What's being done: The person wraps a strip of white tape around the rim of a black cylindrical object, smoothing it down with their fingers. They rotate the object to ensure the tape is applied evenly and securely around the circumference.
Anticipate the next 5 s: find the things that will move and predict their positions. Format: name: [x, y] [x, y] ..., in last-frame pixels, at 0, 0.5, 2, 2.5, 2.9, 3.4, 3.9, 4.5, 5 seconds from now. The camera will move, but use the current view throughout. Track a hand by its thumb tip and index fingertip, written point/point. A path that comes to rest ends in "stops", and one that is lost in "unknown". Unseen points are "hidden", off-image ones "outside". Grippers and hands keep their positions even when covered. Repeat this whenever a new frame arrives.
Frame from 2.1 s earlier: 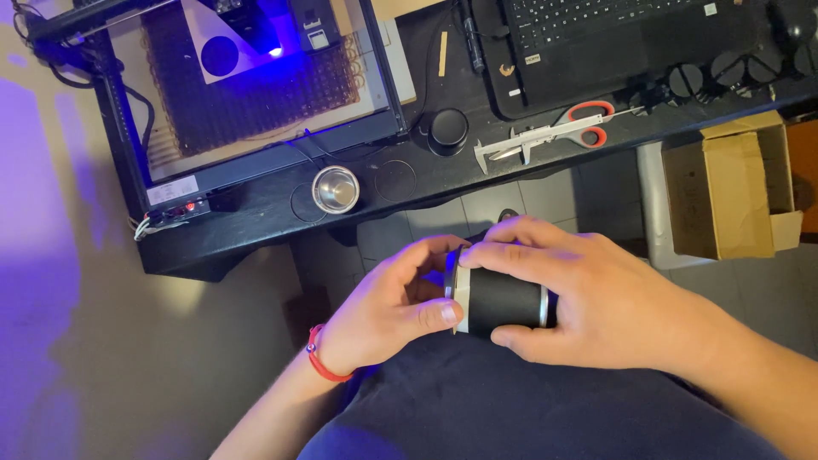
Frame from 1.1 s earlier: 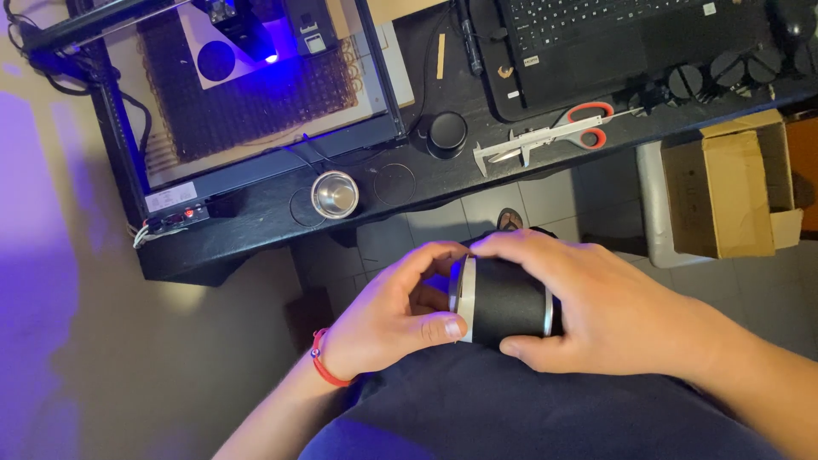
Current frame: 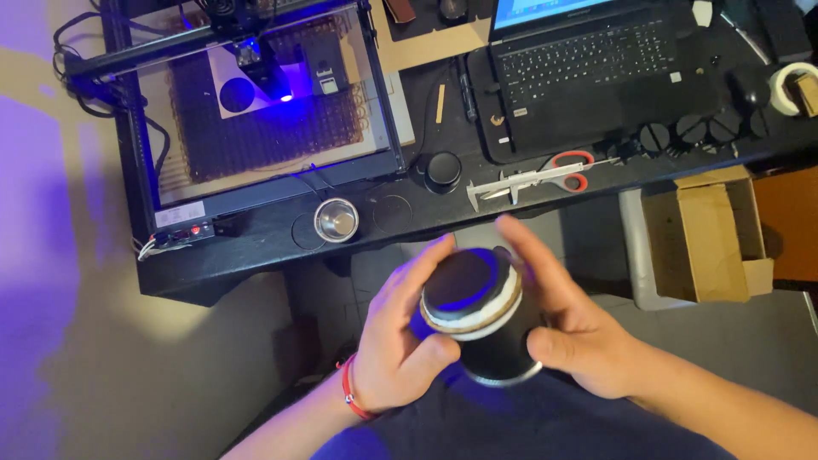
black metal cup with white-taped end: [483, 314] [506, 379] [502, 363] [525, 299] [608, 171] [633, 105] [585, 70] [550, 65] [569, 31]
left hand: [453, 345]/[448, 245] [466, 404]/[460, 362] [466, 402]/[458, 333] [492, 334]/[469, 277] [594, 241]/[549, 156] [622, 173]/[594, 75] [541, 141]/[553, 42] [501, 134]/[506, 37] [527, 101]/outside
right hand: [534, 343]/[503, 226] [552, 421]/[491, 262] [544, 363]/[469, 253] [576, 345]/[519, 208] [664, 156]/[596, 131] [662, 69]/[608, 72] outside/[550, 54] [596, 1]/[549, 26] [648, 29]/outside

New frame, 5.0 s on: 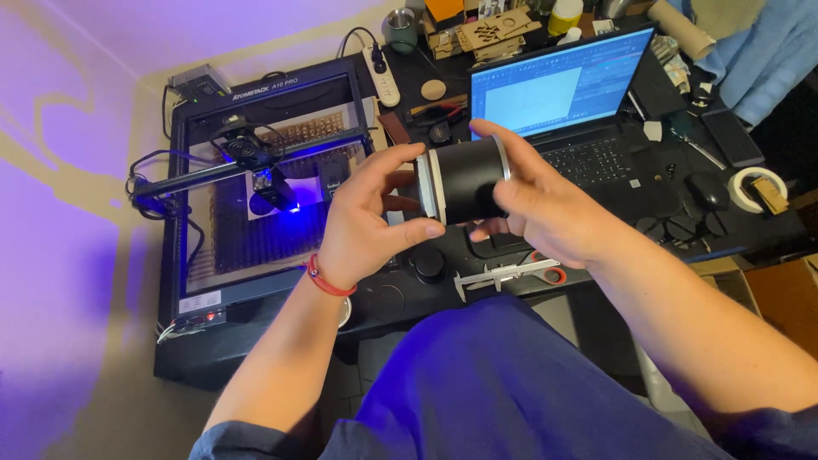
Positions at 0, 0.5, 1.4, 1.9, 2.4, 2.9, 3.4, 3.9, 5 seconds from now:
black metal cup with white-taped end: [464, 180] [468, 186] [466, 207] [460, 219] [457, 216] [456, 215] [456, 220] [459, 217] [473, 367]
left hand: [440, 225]/[419, 151] [448, 238]/[445, 153] [449, 260]/[429, 162] [449, 263]/[433, 188] [444, 254]/[430, 186] [430, 250]/[429, 185] [428, 251]/[430, 190] [434, 252]/[427, 192] [456, 386]/[467, 305]
right hand: [500, 186]/[472, 126] [485, 204]/[473, 152] [488, 235]/[476, 174] [477, 257]/[474, 184] [478, 252]/[469, 181] [479, 246]/[466, 181] [477, 244]/[464, 192] [480, 214]/[472, 201] [517, 377]/[487, 329]

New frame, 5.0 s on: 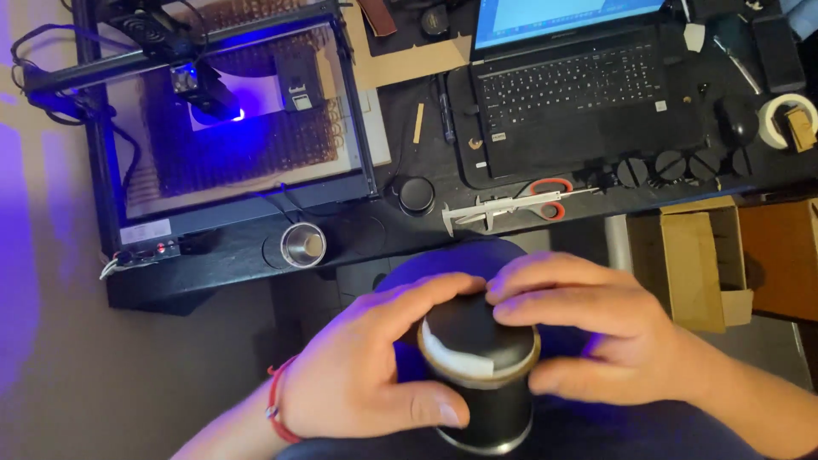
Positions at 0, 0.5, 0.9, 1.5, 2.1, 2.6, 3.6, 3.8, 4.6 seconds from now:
black metal cup with white-taped end: [482, 371] [492, 383] [486, 382] [499, 389] [499, 383] [525, 381] [516, 351] [505, 336] [498, 309]
left hand: [465, 414]/[474, 280] [474, 457]/[454, 310] [437, 418]/[464, 319] [466, 414]/[463, 389] [448, 412]/[446, 301] [511, 452]/[528, 321] [469, 359]/[486, 308] [457, 327]/[466, 279] [480, 338]/[489, 275]
right hand: [538, 384]/[500, 315] [556, 426]/[488, 303] [540, 409]/[476, 302] [538, 392]/[531, 383] [552, 379]/[548, 378] [582, 372]/[569, 322] [573, 335]/[531, 308] [550, 311]/[522, 295] [540, 308]/[491, 257]

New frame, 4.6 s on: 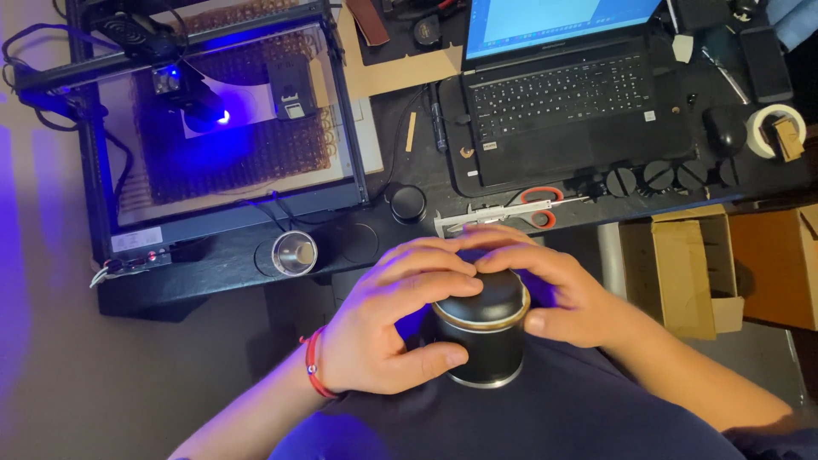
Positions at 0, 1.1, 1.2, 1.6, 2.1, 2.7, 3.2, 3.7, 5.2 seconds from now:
black metal cup with white-taped end: [483, 322] [454, 222] [451, 219] [455, 217] [455, 215] [458, 224] [457, 227] [453, 226] [456, 217]
left hand: [465, 351]/[474, 289] [446, 289]/[418, 201] [445, 298]/[415, 182] [449, 278]/[423, 191] [443, 272]/[421, 182] [440, 267]/[433, 195] [433, 266]/[422, 201] [431, 269]/[427, 250] [470, 285]/[409, 167]
right hand: [525, 322]/[477, 270] [476, 235]/[455, 151] [476, 248]/[455, 145] [480, 261]/[443, 149] [471, 259]/[458, 165] [469, 278]/[477, 175] [463, 279]/[482, 184] [462, 277]/[483, 188] [507, 217]/[477, 115]

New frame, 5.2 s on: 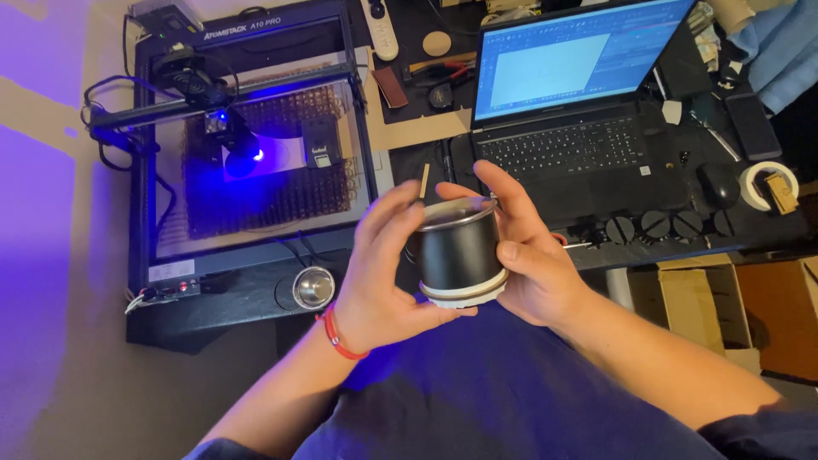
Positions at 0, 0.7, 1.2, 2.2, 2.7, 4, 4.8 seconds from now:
black metal cup with white-taped end: [460, 252] [448, 239] [435, 235] [438, 248] [440, 247] [437, 245] [437, 240]
left hand: [473, 313]/[422, 209] [465, 285]/[430, 206] [455, 269]/[411, 190] [444, 283]/[425, 213] [443, 282]/[425, 214] [441, 281]/[426, 210] [442, 280]/[428, 205]
right hand: [502, 251]/[479, 169] [486, 274]/[440, 220] [473, 274]/[449, 195] [458, 275]/[462, 237] [464, 270]/[466, 235] [460, 272]/[465, 230] [458, 266]/[463, 224]

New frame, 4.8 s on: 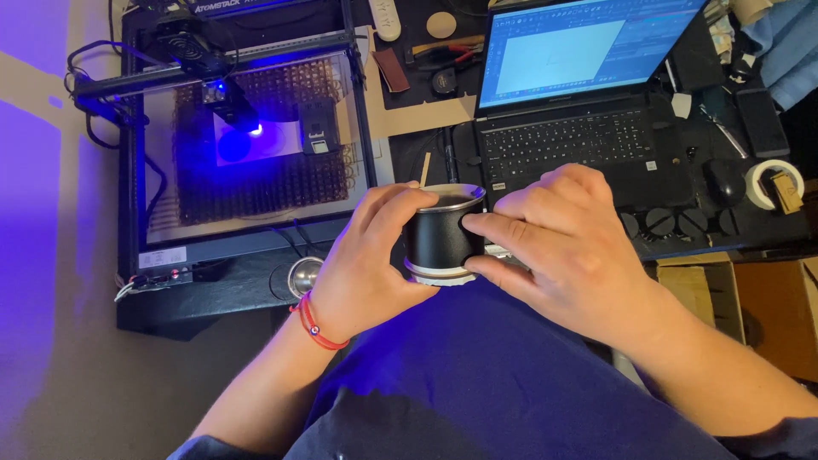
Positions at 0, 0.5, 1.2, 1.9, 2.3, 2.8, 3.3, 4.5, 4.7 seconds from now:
black metal cup with white-taped end: [444, 235] [445, 232] [444, 227] [446, 223] [488, 253] [569, 243] [591, 254] [641, 232] [634, 241]
left hand: [447, 275]/[435, 197] [448, 272]/[435, 196] [448, 266]/[434, 194] [450, 261]/[436, 191] [488, 298]/[487, 203] [538, 291]/[541, 199] [606, 271]/[575, 217] [645, 279]/[587, 205] [614, 273]/[576, 213]
right hand: [466, 262]/[474, 219] [467, 259]/[476, 219] [464, 256]/[470, 219] [468, 252]/[474, 215] [568, 220]/[519, 171] [550, 294]/[560, 206] [576, 309]/[583, 204] [671, 253]/[660, 191] [670, 277]/[668, 211]

